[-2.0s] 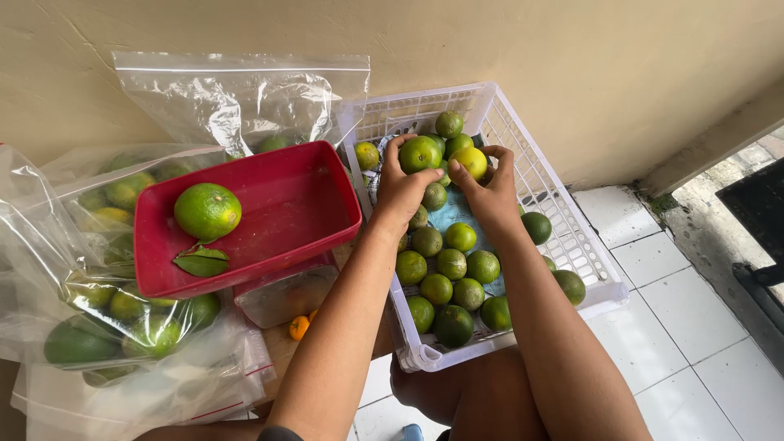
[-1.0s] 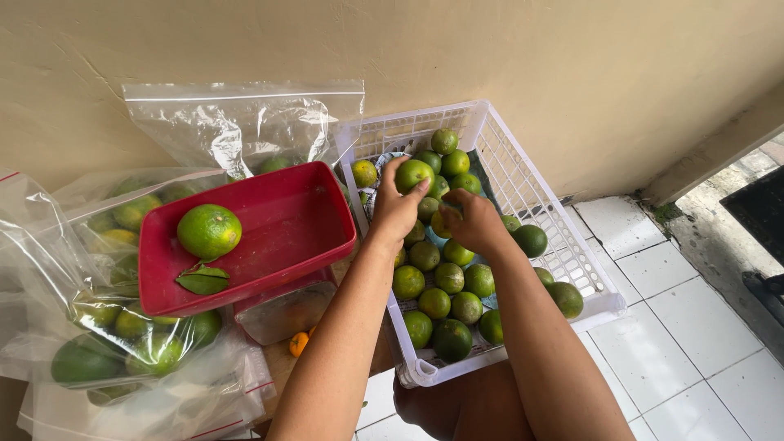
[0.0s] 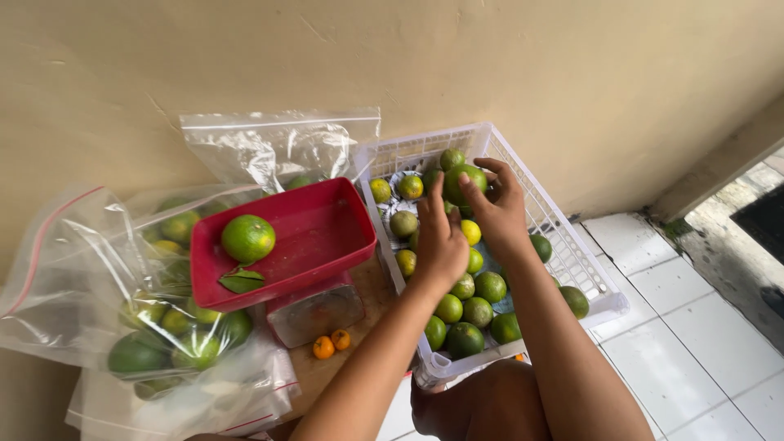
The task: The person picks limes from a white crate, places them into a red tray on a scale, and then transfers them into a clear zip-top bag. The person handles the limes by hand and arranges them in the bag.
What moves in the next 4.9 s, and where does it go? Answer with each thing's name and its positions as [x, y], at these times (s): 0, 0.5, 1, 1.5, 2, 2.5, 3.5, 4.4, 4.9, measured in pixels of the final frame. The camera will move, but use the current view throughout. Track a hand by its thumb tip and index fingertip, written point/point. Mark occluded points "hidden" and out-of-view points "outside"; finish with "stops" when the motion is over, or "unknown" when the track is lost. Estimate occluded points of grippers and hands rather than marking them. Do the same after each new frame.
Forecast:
large green lime with a yellowish patch: [464, 185] [368, 183] [284, 248] [275, 262] [262, 265] [264, 262] [243, 276] stops
left hand: [452, 211]/[441, 173] [281, 238]/[298, 216] [214, 260]/[229, 234] [207, 267]/[231, 234] [215, 256]/[229, 232] [221, 256]/[227, 237] [437, 220]/[435, 203] [419, 227]/[398, 203] [423, 225]/[409, 204]
right hand: [465, 179]/[478, 162] [349, 176]/[364, 158] [233, 250]/[254, 230] [232, 266]/[255, 242] [226, 266]/[239, 250] [252, 261]/[251, 245] [465, 216]/[459, 196] [456, 234]/[457, 202] [458, 241]/[463, 216]

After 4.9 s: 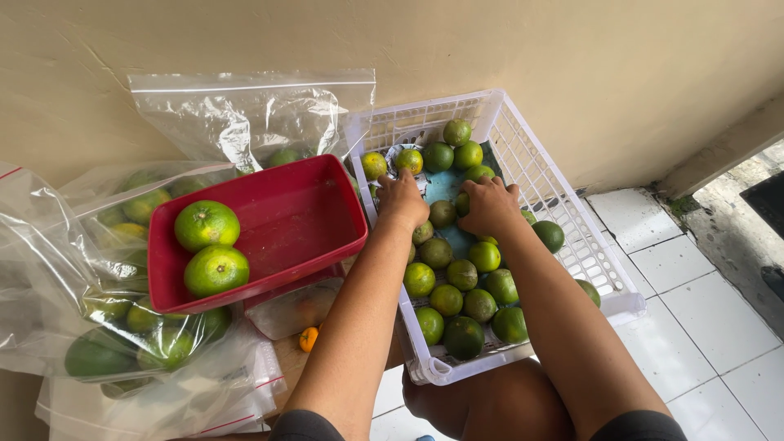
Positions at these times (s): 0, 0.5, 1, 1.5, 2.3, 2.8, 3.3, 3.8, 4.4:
dark green lime: hidden [460, 211] [474, 186] [478, 164] [474, 176] [464, 195] [458, 191] [418, 183] [404, 169]
pale brownish-green lime: hidden hidden hidden [436, 155] [416, 170] [403, 190] [390, 208] hidden hidden
left hand: [419, 205]/[404, 181] [412, 206]/[402, 190] [421, 199]/[398, 177] [422, 152]/[429, 130] [449, 171]/[410, 156] [416, 213]/[412, 187] [460, 214]/[456, 166] [444, 183]/[410, 174] [421, 164]/[398, 162]
right hand: [458, 222]/[464, 195] [448, 205]/[463, 200] [480, 158]/[463, 170] [471, 152]/[471, 145] [470, 157]/[465, 158] [454, 177]/[460, 181] [442, 184]/[450, 175] [484, 214]/[491, 190] [465, 199]/[479, 171]

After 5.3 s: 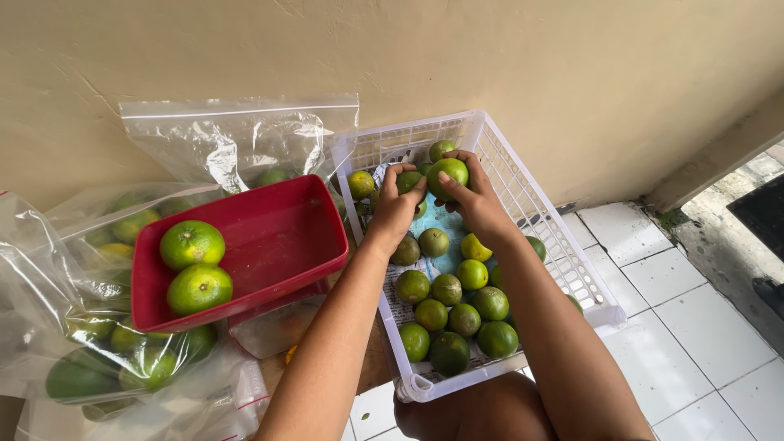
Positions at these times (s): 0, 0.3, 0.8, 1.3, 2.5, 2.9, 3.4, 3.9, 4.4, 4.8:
smooth bright green lime: [447, 178] [466, 172] [464, 187] [460, 196] [455, 199] [436, 189] [447, 169] [344, 184] [252, 259] [256, 267]
left hand: [424, 178]/[416, 168] [437, 194]/[416, 164] [439, 186]/[415, 171] [396, 163]/[420, 172] [441, 183]/[439, 185] [411, 173]/[426, 171] [424, 183]/[416, 162] [254, 190]/[257, 145] [203, 280]/[200, 239] [188, 287]/[190, 243]
right hand: [439, 173]/[443, 155] [447, 173]/[469, 152] [462, 168]/[458, 167] [469, 166]/[453, 177] [476, 168]/[452, 183] [428, 204]/[439, 165] [438, 193]/[455, 149] [324, 226]/[333, 155] [240, 297]/[235, 240] [237, 298]/[237, 250]

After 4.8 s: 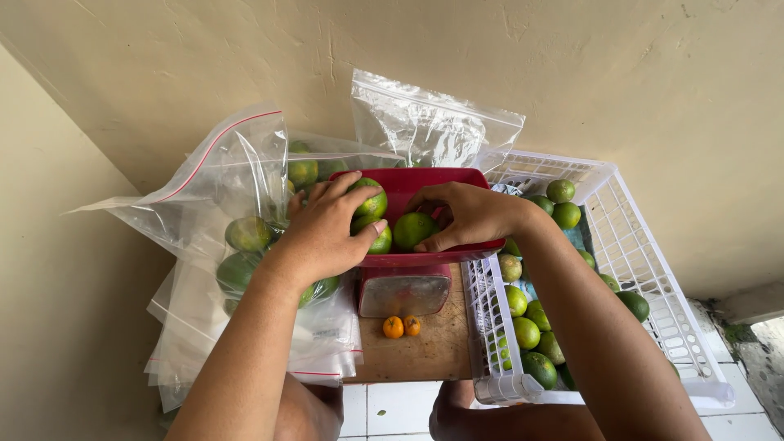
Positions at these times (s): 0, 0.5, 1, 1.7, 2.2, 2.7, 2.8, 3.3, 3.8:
left hand: [378, 227]/[379, 193] [384, 223]/[388, 194] [386, 222]/[391, 195] [411, 216]/[413, 191] [555, 310]/[568, 296] [557, 274]/[565, 250] [552, 262]/[554, 234] [529, 259]/[526, 232] [532, 261]/[522, 230]
right hand: [415, 250]/[406, 212] [414, 245]/[405, 211] [410, 236]/[402, 208] [520, 184]/[515, 173] [574, 243]/[572, 234] [556, 280]/[569, 268] [560, 280]/[575, 268] [542, 281]/[555, 269] [545, 283]/[557, 264]

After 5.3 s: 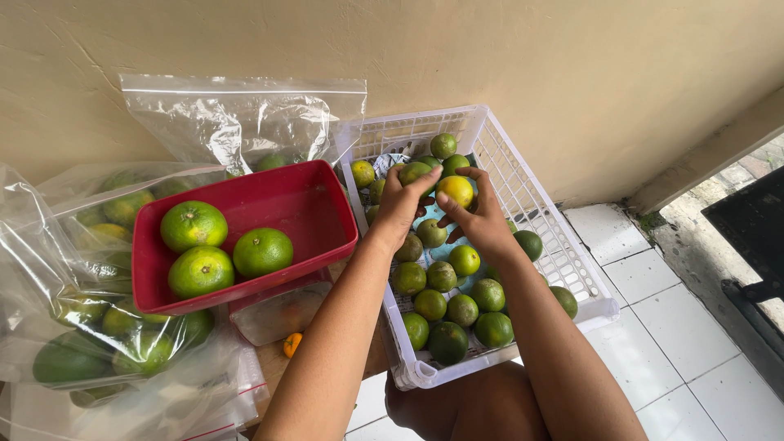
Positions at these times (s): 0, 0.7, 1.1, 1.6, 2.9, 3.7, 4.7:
yellow lime: [454, 192] [461, 201] [466, 188] [464, 200] [469, 192] [468, 201] [475, 207]
left hand: [443, 164]/[420, 165] [406, 152]/[424, 169] [425, 153]/[428, 166] [397, 152]/[431, 166] [417, 157]/[431, 153] [441, 197]/[418, 168] [431, 220]/[412, 202]
right hand: [438, 196]/[457, 172] [487, 168]/[454, 180] [452, 182]/[462, 171] [484, 174]/[457, 181] [453, 187]/[459, 174] [461, 182]/[463, 187] [482, 173]/[469, 185]

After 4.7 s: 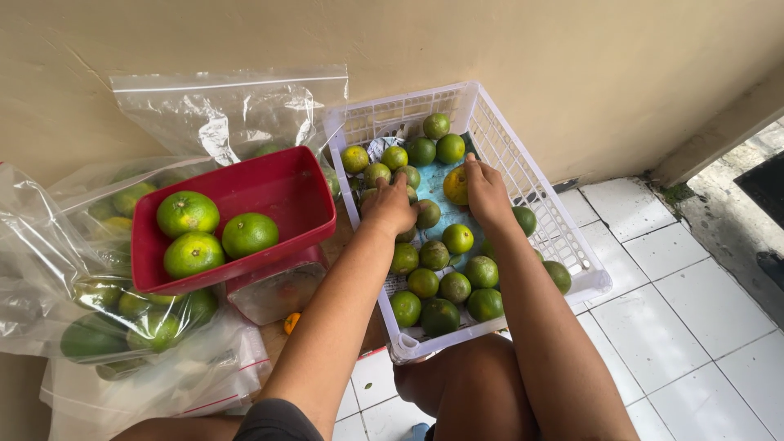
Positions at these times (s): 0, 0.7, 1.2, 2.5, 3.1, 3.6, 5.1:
yellow lime: [459, 185] [434, 175] [364, 140] [234, 201] [242, 199] stops
left hand: [422, 202]/[404, 185] [431, 177]/[424, 152] [288, 127]/[287, 109] [192, 209]/[202, 195] [195, 211]/[200, 193] [201, 208]/[205, 189] [407, 262]/[414, 241]
right hand: [464, 151]/[457, 163] [450, 156]/[427, 144] [343, 151]/[362, 110] [229, 193]/[233, 180] [249, 181]/[240, 177] [247, 176]/[239, 170] [449, 230]/[434, 228]

